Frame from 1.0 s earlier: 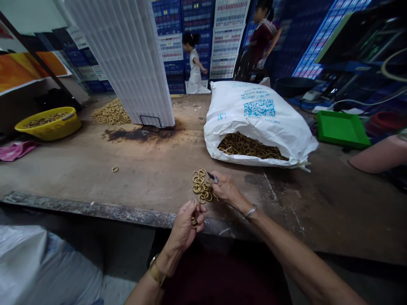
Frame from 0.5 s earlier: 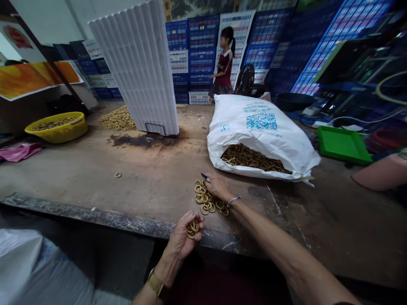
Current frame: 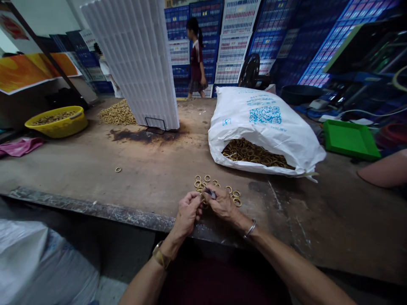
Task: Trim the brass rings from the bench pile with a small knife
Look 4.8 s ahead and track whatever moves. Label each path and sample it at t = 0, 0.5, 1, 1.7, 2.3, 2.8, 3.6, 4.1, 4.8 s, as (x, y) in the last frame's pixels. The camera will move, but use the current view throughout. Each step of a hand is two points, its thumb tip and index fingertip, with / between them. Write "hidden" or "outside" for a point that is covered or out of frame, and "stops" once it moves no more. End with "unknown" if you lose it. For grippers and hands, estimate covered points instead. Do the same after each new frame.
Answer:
small knife: (210, 192) (214, 192) (215, 197) (208, 208) (219, 180) (210, 172) (213, 193) (212, 194) (207, 205)
handful of brass rings: (199, 206) (199, 202) (202, 212) (201, 213) (197, 222) (192, 217) (195, 206) (200, 210) (200, 210)
left hand: (201, 195)/(201, 196) (204, 199)/(206, 200) (205, 203)/(205, 207) (204, 204)/(204, 208) (200, 204)/(202, 212) (195, 201)/(194, 208) (204, 199)/(204, 200) (202, 200)/(202, 205) (203, 203)/(202, 211)
right hand: (204, 194)/(203, 197) (205, 194)/(206, 200) (205, 199)/(205, 202) (211, 211)/(207, 214) (218, 184)/(215, 185) (212, 177)/(210, 175) (204, 194)/(205, 198) (204, 195)/(203, 197) (207, 207)/(206, 211)

